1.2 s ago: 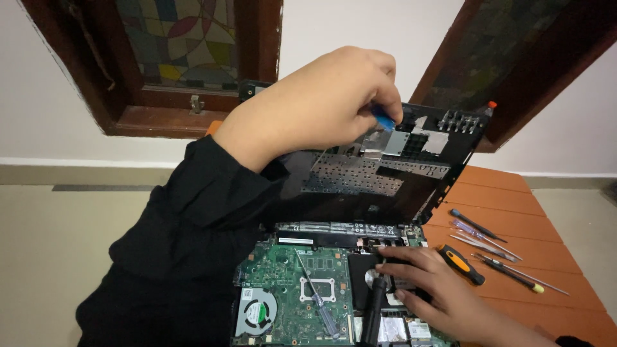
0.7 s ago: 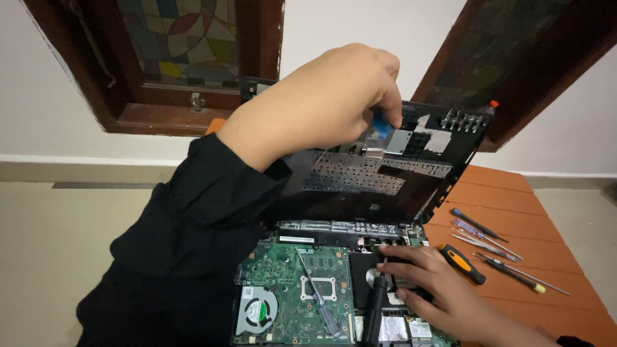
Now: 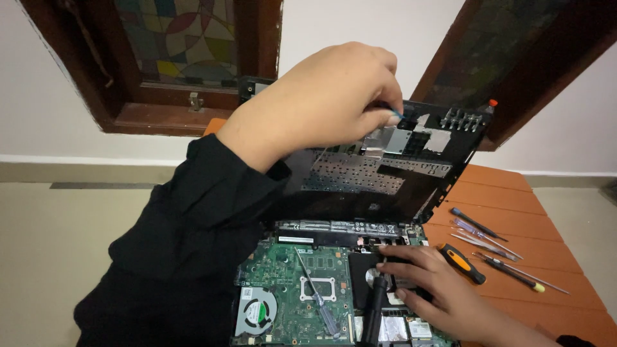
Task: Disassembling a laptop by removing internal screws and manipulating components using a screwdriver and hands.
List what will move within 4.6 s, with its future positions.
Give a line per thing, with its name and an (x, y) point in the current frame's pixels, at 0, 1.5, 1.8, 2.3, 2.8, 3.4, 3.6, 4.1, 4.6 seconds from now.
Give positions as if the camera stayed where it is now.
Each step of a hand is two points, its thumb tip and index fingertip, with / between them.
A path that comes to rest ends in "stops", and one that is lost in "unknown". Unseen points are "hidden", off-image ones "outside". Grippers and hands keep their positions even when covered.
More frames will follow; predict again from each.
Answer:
black laptop keyboard cover panel: (355, 162) (347, 160) (349, 162) (355, 164) (353, 163) (353, 162) (353, 164) (355, 179) (352, 169)
left hand: (391, 115)/(387, 118) (433, 101)/(434, 117) (455, 111)/(444, 126) (452, 116)/(457, 134) (455, 122)/(481, 122) (454, 122)/(478, 124) (449, 128)/(473, 128) (398, 148)/(386, 131) (348, 128)/(346, 114)

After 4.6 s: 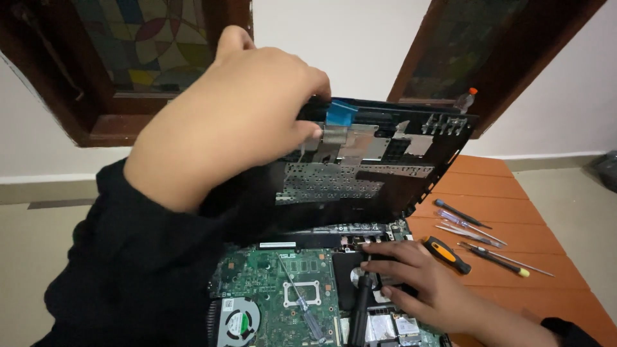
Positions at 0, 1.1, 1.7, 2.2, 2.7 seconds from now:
black laptop keyboard cover panel: (323, 171) (325, 183) (320, 170) stops
left hand: (315, 128)/(312, 114) (304, 134)/(299, 96) (298, 127)/(301, 92) (305, 126)/(302, 93) (307, 118)/(303, 86)

